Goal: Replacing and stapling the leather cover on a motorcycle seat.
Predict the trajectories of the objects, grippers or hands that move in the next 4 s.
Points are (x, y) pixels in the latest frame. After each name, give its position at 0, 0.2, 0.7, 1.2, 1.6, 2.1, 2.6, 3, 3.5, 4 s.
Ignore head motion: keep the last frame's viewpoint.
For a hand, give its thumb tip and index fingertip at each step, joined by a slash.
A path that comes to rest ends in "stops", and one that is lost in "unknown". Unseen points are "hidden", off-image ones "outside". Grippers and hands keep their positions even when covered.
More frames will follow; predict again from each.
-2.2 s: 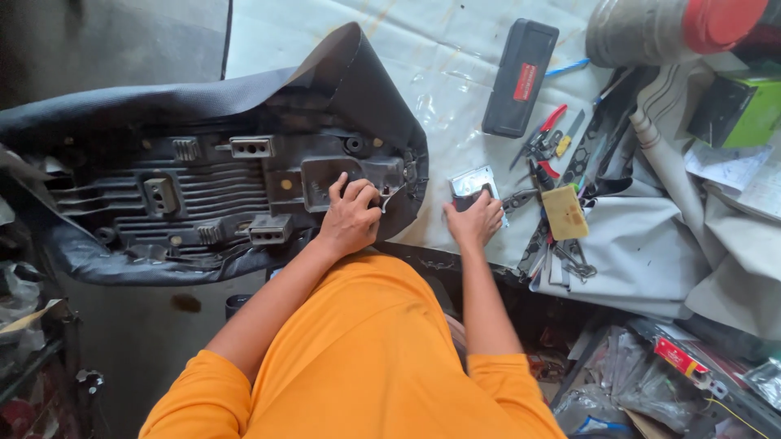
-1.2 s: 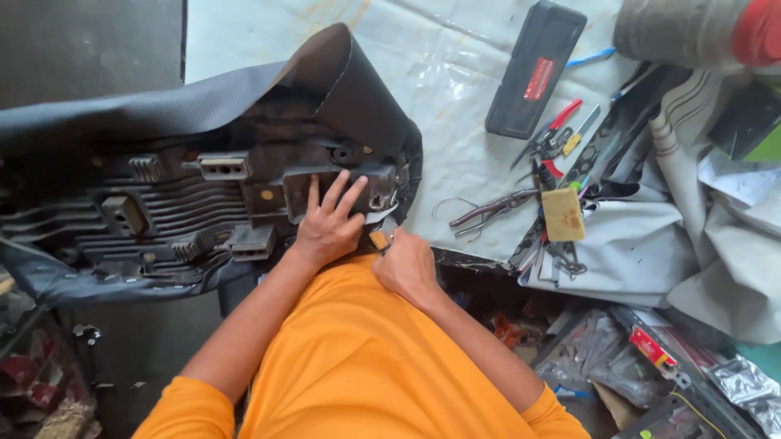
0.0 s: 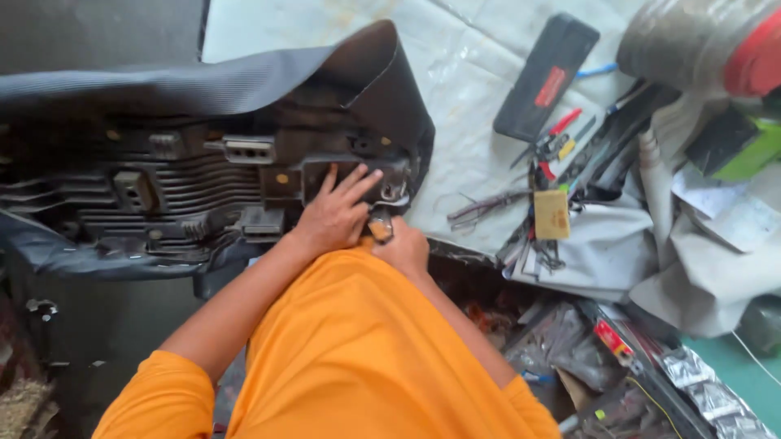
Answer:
motorcycle seat with black leather cover: (201, 173) (195, 181) (203, 188) (205, 203) (197, 205) (204, 190) (210, 185) (203, 183) (201, 183) (227, 183)
metal staple gun: (381, 228) (397, 228) (389, 236) (389, 251) (371, 285) (375, 257) (376, 275) (368, 257) (378, 269) (430, 245)
left hand: (366, 229)/(357, 226) (364, 226)/(355, 225) (359, 219)/(362, 214) (352, 222)/(363, 202) (345, 222)/(355, 199) (347, 212)/(363, 192) (350, 211)/(367, 187) (356, 206)/(369, 186) (359, 212)/(370, 192) (370, 192)/(366, 179)
right hand: (381, 243)/(392, 237) (394, 250)/(398, 247) (388, 255)/(391, 253) (380, 266)/(391, 264) (370, 307)/(371, 302) (362, 263)/(364, 270) (361, 287)/(362, 284) (356, 262)/(365, 269) (365, 300)/(374, 284) (436, 263)/(433, 259)

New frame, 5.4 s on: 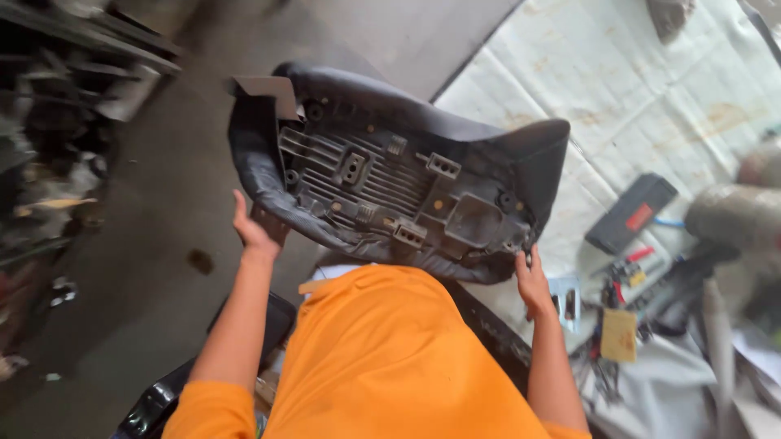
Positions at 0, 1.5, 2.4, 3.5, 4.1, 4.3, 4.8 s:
motorcycle seat with black leather cover: (397, 180) (513, 166) (484, 194) (468, 237) (447, 242) (444, 262) (449, 290)
left hand: (242, 189)/(268, 183) (462, 203)/(420, 166) (471, 137)/(455, 96) (411, 154)/(378, 163) (401, 199)/(379, 153) (405, 227)/(408, 165) (426, 256)/(458, 233)
right hand: (520, 253)/(537, 247) (575, 206)/(564, 211) (485, 257)/(468, 258) (475, 140)/(482, 151) (531, 232)/(547, 247) (495, 277)/(499, 274) (462, 294)/(468, 289)

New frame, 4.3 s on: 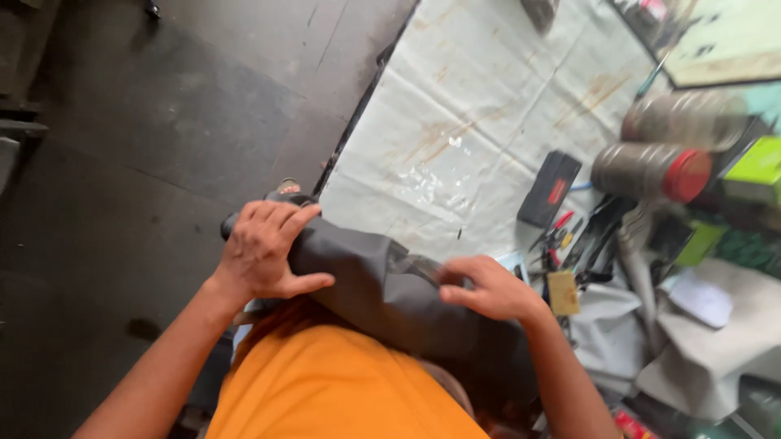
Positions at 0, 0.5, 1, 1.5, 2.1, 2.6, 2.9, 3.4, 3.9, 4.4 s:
motorcycle seat with black leather cover: (384, 293) (400, 314) (396, 307) (391, 312) (393, 324) (395, 321) (396, 316) (403, 304) (410, 286) (419, 298)
left hand: (332, 272)/(312, 206) (365, 292)/(391, 250) (389, 262)/(367, 249) (384, 254)/(357, 248) (399, 268)/(372, 265) (401, 237)/(382, 235) (382, 240)/(366, 236) (441, 383)/(446, 356) (442, 370)/(440, 331) (441, 362)/(430, 327)
right hand: (440, 290)/(443, 279) (414, 313)/(419, 303) (419, 296)/(426, 295) (405, 297)/(422, 308) (422, 314)/(439, 334) (439, 317)/(452, 344) (427, 311)/(439, 333) (424, 293)/(439, 315) (427, 289)/(444, 305) (444, 359)/(456, 346)

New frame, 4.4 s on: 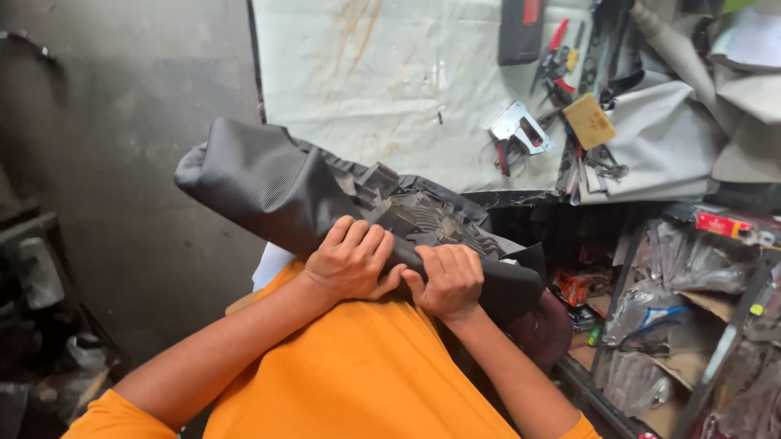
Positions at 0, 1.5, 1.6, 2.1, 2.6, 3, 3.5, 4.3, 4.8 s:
motorcycle seat with black leather cover: (356, 217) (341, 81) (343, 83) (345, 77) (332, 89) (317, 90) (313, 91) (322, 92) (330, 86)
metal staple gun: (519, 129) (519, 129) (519, 129) (511, 100) (348, 199) (279, 191) (288, 174) (443, 194) (452, 165)
left hand: (400, 268)/(378, 240) (368, 179)/(364, 164) (369, 183)/(365, 166) (373, 190)/(367, 174) (335, 187)/(340, 170) (328, 183)/(282, 139) (322, 179)/(285, 140) (385, 162)/(372, 140) (399, 152)/(389, 146)
right hand: (401, 265)/(418, 246) (466, 138)/(516, 120) (469, 135)/(520, 120) (503, 121)/(525, 106) (395, 215)/(382, 196) (337, 206)/(349, 201) (333, 194)/(342, 188) (449, 214)/(461, 196) (405, 142)/(399, 123)

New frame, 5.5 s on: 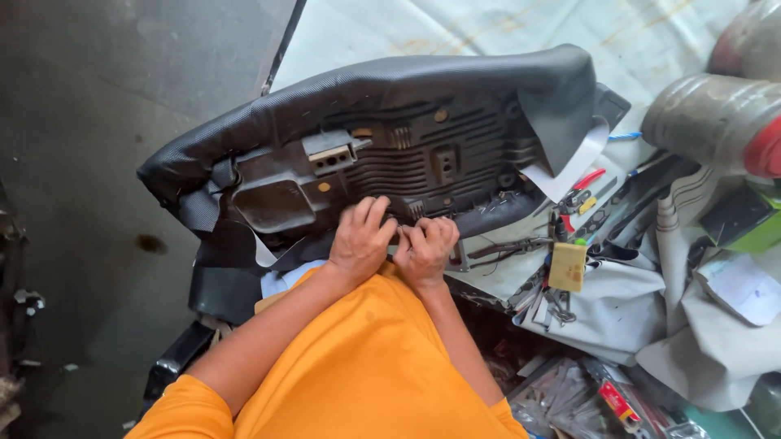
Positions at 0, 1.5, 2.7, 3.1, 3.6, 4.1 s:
motorcycle seat with black leather cover: (376, 152) (365, 161) (378, 159) (351, 152) (356, 160) (371, 144)
metal staple gun: (461, 254) (454, 274) (469, 227) (427, 273) (429, 281) (417, 251)
left hand: (390, 232)/(390, 221) (399, 217)/(408, 157) (388, 213)/(395, 191) (374, 228)/(378, 175) (383, 243)/(359, 167) (385, 214)/(359, 157)
right hand: (402, 230)/(405, 229) (441, 302)/(447, 271) (428, 239)/(440, 237) (422, 304)/(431, 282) (421, 288)/(429, 285) (409, 249)/(420, 258)

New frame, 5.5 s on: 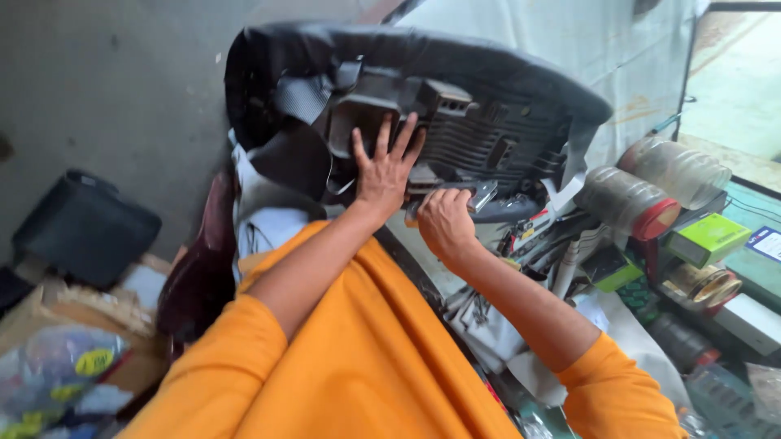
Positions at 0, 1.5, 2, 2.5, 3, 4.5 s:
metal staple gun: (470, 199) (442, 208) (438, 205) (449, 206) (437, 200) (447, 211)
left hand: (406, 186)/(420, 131) (399, 180)/(421, 129) (391, 172)/(420, 137) (394, 173)/(418, 133) (395, 166)/(423, 138) (403, 172)/(431, 135)
right hand: (432, 213)/(442, 201) (453, 213)/(456, 211) (451, 218)/(457, 218) (461, 216)/(469, 220) (445, 216)/(452, 210) (429, 215)/(429, 225)

